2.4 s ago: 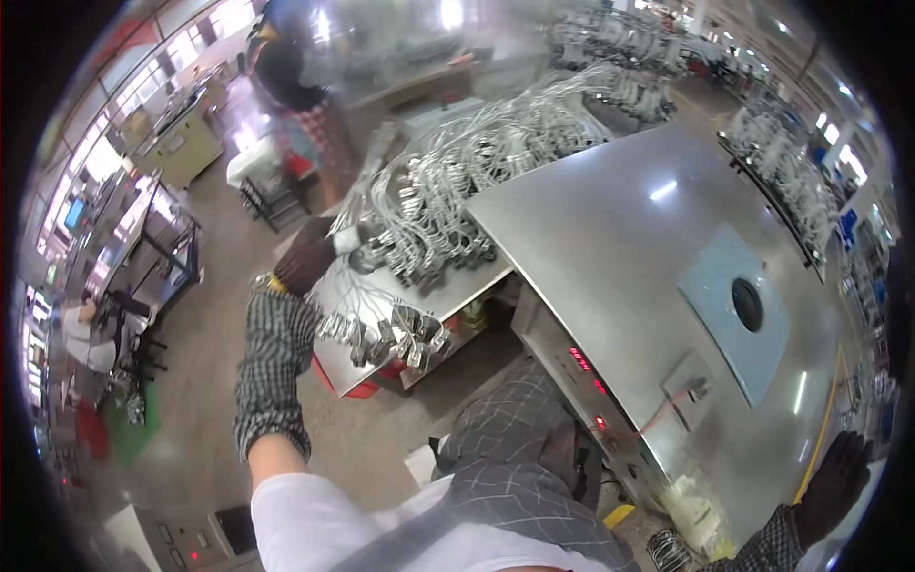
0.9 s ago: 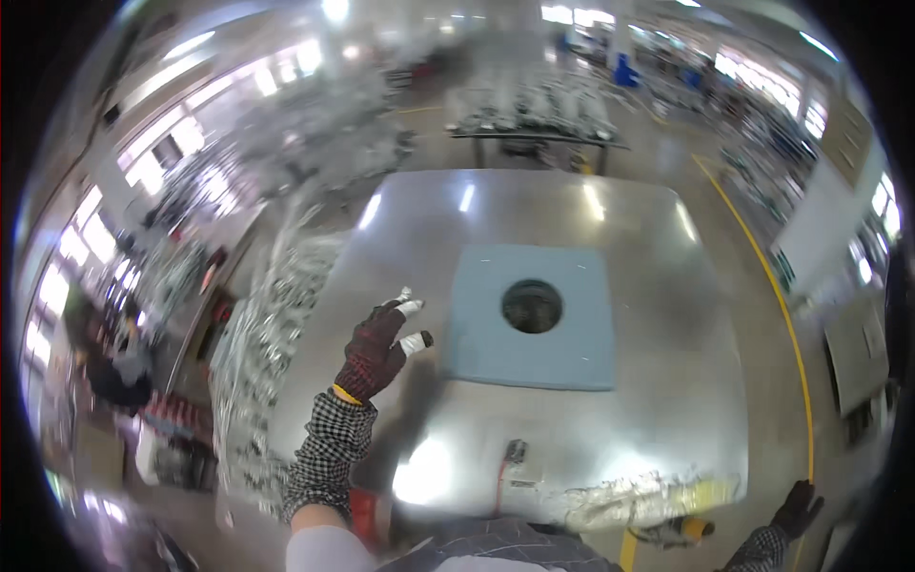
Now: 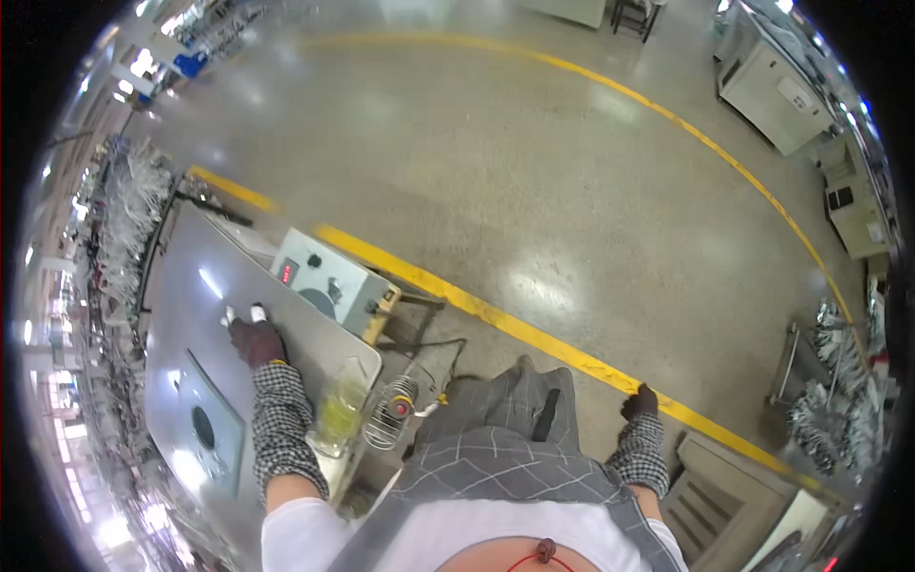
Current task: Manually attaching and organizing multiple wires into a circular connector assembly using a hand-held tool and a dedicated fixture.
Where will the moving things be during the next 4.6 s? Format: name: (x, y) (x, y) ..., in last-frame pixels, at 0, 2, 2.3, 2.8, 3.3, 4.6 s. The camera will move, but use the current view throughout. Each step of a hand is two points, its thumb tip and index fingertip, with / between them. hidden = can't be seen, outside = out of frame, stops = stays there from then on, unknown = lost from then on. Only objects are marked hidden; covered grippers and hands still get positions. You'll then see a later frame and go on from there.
white wire bundle with metal connectors: hidden hidden (142, 314) (142, 314) (144, 300) (144, 290)
left hand: (259, 306)/(234, 309) (208, 320)/(210, 336) (159, 252)/(154, 259) (138, 274)/(132, 285) (129, 305)/(124, 309) (136, 260)/(132, 260)
right hand: (644, 384)/(639, 390) (241, 149)/(234, 145) (180, 161)/(166, 156) (141, 220)/(127, 216) (138, 244)/(129, 234) (146, 234)/(144, 231)

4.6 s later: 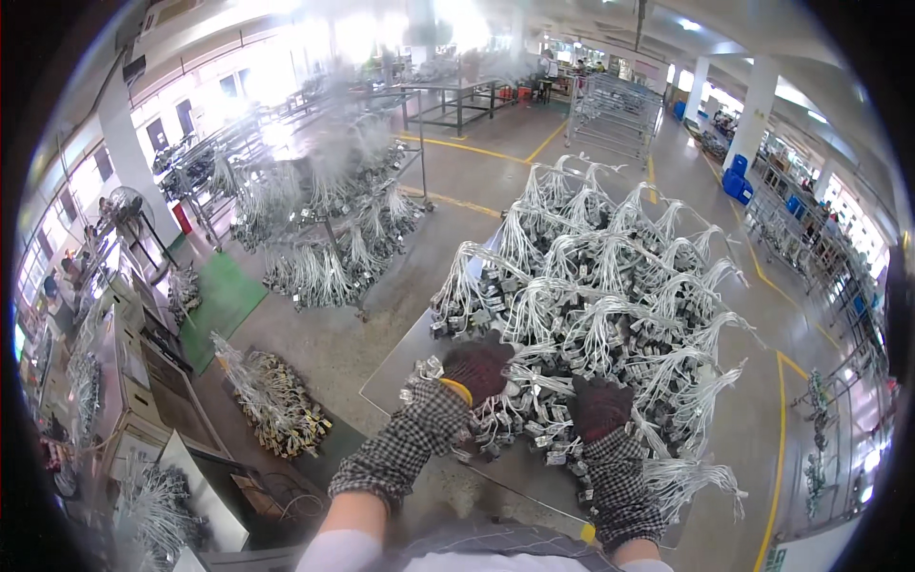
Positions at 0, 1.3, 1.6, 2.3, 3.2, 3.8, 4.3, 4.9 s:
white wire bundle with metal connectors: (565, 422) (468, 505) outside hidden hidden hidden hidden hidden
white wire bundle with metal connectors: (436, 386) outside hidden hidden hidden hidden hidden hidden
white wire bundle with metal connectors: (500, 415) outside outside hidden hidden hidden hidden hidden
right hand: (573, 404)/(583, 383) (421, 460)/(404, 457) outside unknown

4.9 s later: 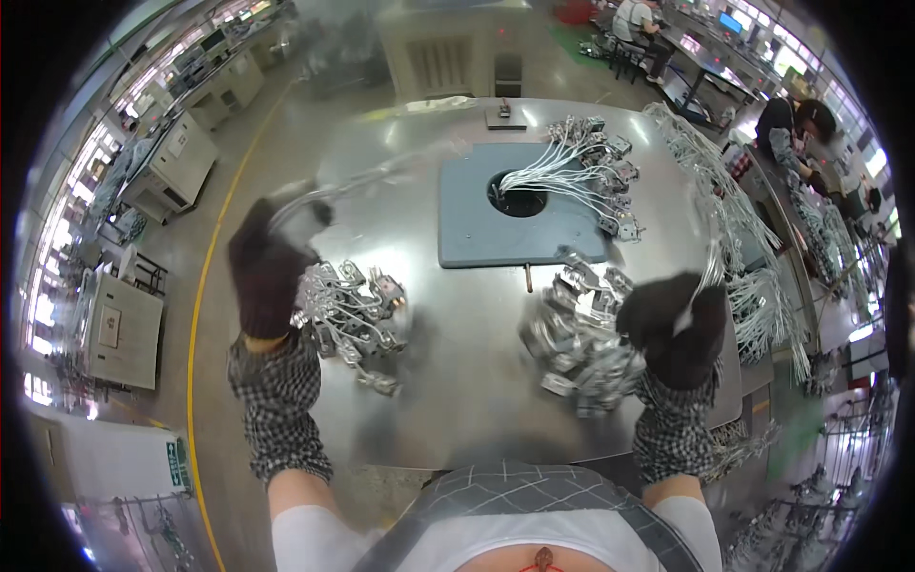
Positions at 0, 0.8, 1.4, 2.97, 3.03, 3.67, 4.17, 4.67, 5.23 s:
white wire bundle with metal connectors: (343, 312) (374, 210) (541, 480) stops
white wire bundle with metal connectors: (586, 336) (636, 368) (668, 352) hidden hidden hidden hidden hidden hidden
left hand: (310, 225)/(309, 192) (507, 203)/(496, 190) (580, 236)/(595, 220) (697, 305)/(716, 304) (695, 389)/(716, 384) outside outside outside outside
right hand: (720, 286)/(665, 302) (727, 327)/(722, 314) (699, 258)/(687, 239) outside outside outside outside outside outside

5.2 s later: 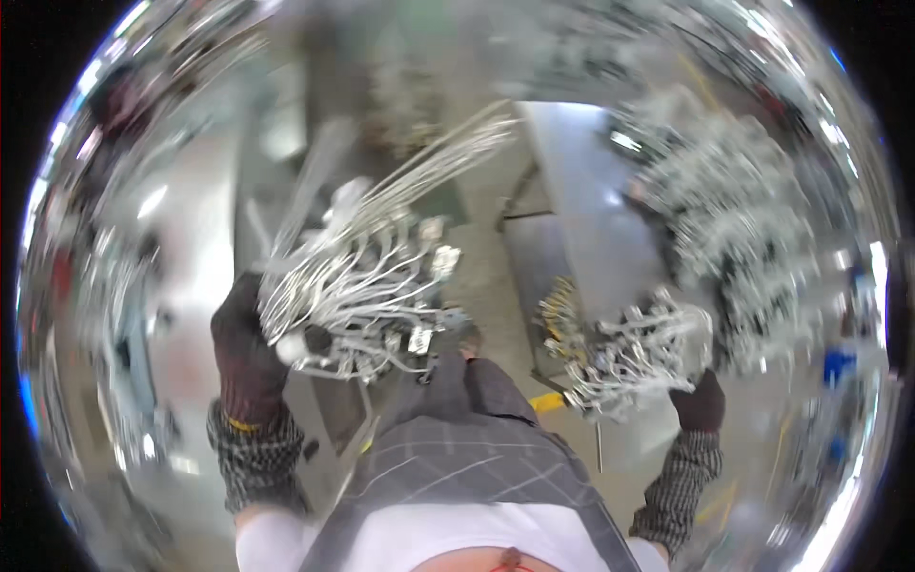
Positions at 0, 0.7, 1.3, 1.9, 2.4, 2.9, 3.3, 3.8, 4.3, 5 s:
white wire bundle with metal connectors: (350, 322) (374, 388) (409, 374) (411, 410) (429, 396) (513, 447) (479, 490) (368, 429) (364, 439) (364, 439)
white wire bundle with metal connectors: (379, 272) (369, 313) (386, 303) (365, 346) (387, 378) (302, 371) (352, 357) (327, 310) stops
white wire bundle with metal connectors: (622, 372) (447, 181) (386, 180) (353, 177) (353, 177) (353, 177) (353, 177) (353, 177) (353, 177) (415, 29)
white wire bundle with metal connectors: (661, 336) (498, 147) (409, 109) (365, 95) (365, 95) (365, 95) (365, 95) (365, 95) (360, 116) (358, 41)
left hand: (338, 329)/(300, 275) (329, 361)/(288, 374) (364, 358)/(336, 377) (348, 468)/(334, 473) (365, 401)/(307, 484) (577, 565)/outside outside (347, 525)/(338, 564) (331, 135)/(252, 143) (368, 17)/(341, 39)
right hand: (674, 390)/(699, 373) (537, 95)/(527, 90) (386, 55)/(358, 49) (389, 156)/(359, 147) (299, 481)/(294, 495) (180, 411)/(192, 412) (234, 370)/(214, 401) (244, 323)/(194, 316) (308, 33)/(320, 15) outside/(313, 9)

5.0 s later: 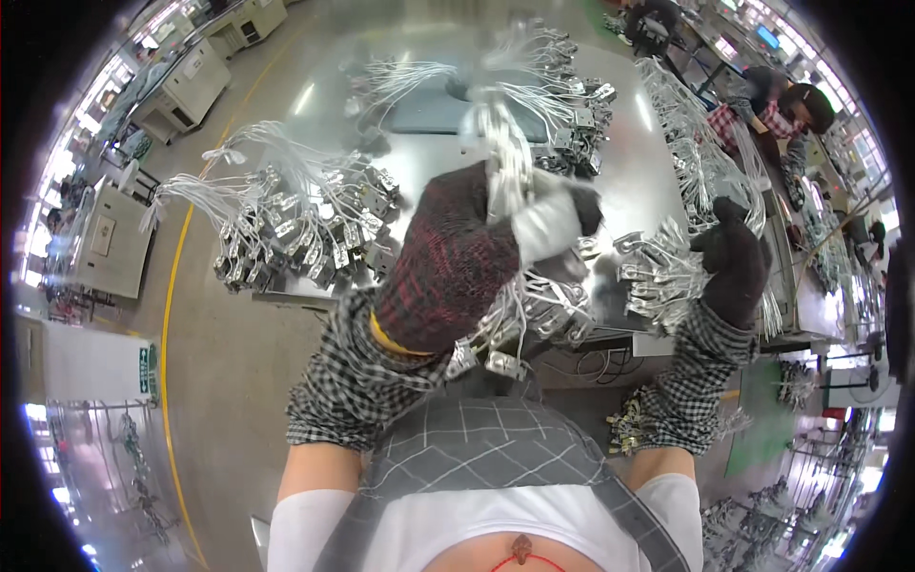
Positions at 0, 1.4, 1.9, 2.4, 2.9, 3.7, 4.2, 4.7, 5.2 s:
white wire bundle with metal connectors: (522, 293) hidden hidden hidden hidden (463, 225) (463, 225) (463, 225) hidden
white wire bundle with metal connectors: (669, 272) hidden hidden hidden hidden (579, 241) (579, 241) hidden hidden
white wire bundle with metal connectors: hidden outside outside outside outside (690, 402) (726, 285) (667, 239) (649, 238)
white wire bundle with metal connectors: hidden hidden outside outside outside (709, 479) (749, 294) (671, 197) (649, 172)
white wire bundle with metal connectors: hidden hidden outside outside outside (684, 547) (769, 356) (737, 248) (716, 209)
left hand: (569, 215)/(579, 201) (549, 503)/(578, 491) outside outside outside (784, 509)/(815, 447) (761, 241)/(760, 202) (685, 222)/(655, 185) (696, 111)/(730, 101)
right hand: (747, 225)/(716, 202) (605, 567)/(619, 570) outside outside outside (769, 540)/(757, 533) (842, 313)/(827, 326) (719, 163)/(713, 174) (697, 132)/(673, 113)

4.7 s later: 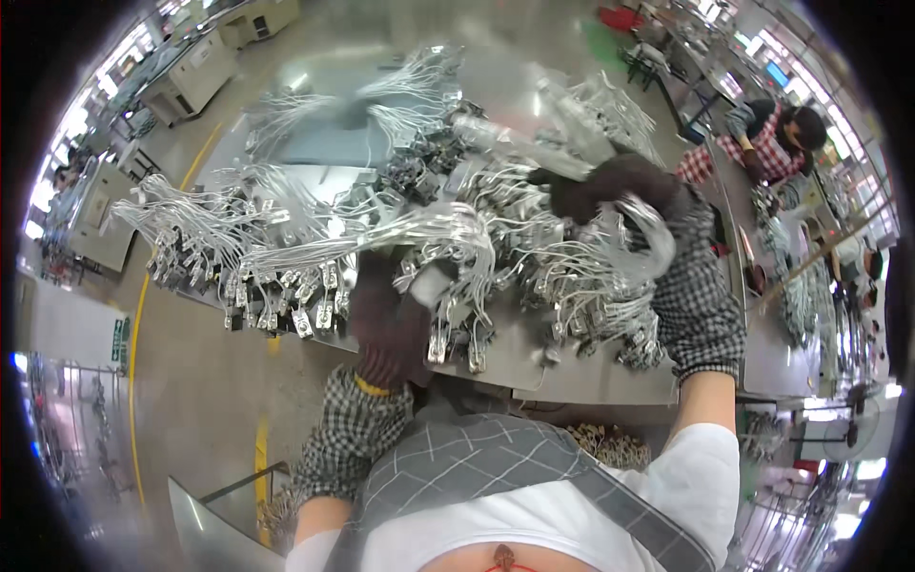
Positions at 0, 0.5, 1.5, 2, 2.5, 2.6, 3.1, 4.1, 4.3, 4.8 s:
white wire bundle with metal connectors: (446, 283) (399, 285) (399, 285) (399, 285) (399, 285) (399, 285) hidden hidden hidden hidden
white wire bundle with metal connectors: (536, 222) (486, 194) (473, 109) (528, 83) (604, 85) (621, 104) (642, 100) (510, 142) (513, 143) (519, 153)
white wire bundle with metal connectors: (600, 293) (567, 238) (617, 302) (533, 233) (518, 237) (518, 237) (566, 252) (514, 243) (513, 239) (526, 257)
left hand: (443, 265)/(407, 220) (526, 104)/(586, 78) (530, 49)/(554, 41) outside (713, 202)/(733, 118) (691, 194)/(715, 106) (560, 300)/(612, 236) (453, 273)/(464, 202) (455, 268)/(464, 202) (445, 252)/(458, 198)
right hand: (587, 174)/(580, 189) (539, 133)/(519, 114) (731, 304)/(708, 292) (579, 199)/(551, 151) (803, 109)/(786, 60) (779, 68)/(767, 38) (744, 38)/(738, 28) (561, 45)/(535, 72) (572, 48)/(542, 78) (546, 53)/(533, 57)

